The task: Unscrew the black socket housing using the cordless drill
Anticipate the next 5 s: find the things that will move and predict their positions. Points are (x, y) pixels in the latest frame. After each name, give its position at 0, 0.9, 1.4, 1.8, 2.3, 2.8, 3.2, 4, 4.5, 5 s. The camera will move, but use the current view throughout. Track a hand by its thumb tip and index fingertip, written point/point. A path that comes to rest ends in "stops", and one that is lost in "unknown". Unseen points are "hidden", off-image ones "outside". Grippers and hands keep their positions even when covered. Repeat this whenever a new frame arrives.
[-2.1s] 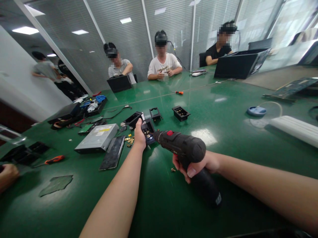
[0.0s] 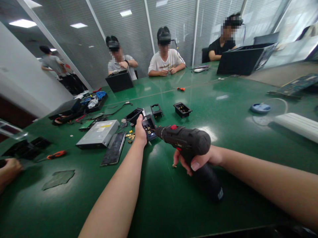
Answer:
right hand: (192, 174)/(162, 147) (192, 173)/(162, 143) (195, 170)/(177, 162) (197, 169)/(179, 163) (192, 176)/(178, 163) (193, 175)/(178, 161) (192, 175)/(179, 163) (191, 176)/(179, 163) (193, 176)/(180, 162) (194, 178)/(180, 161)

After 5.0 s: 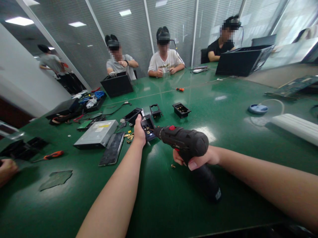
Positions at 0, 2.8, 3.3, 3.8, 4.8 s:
left hand: (138, 111)/(148, 118) (148, 128)/(143, 125) (148, 127)/(144, 124) unknown

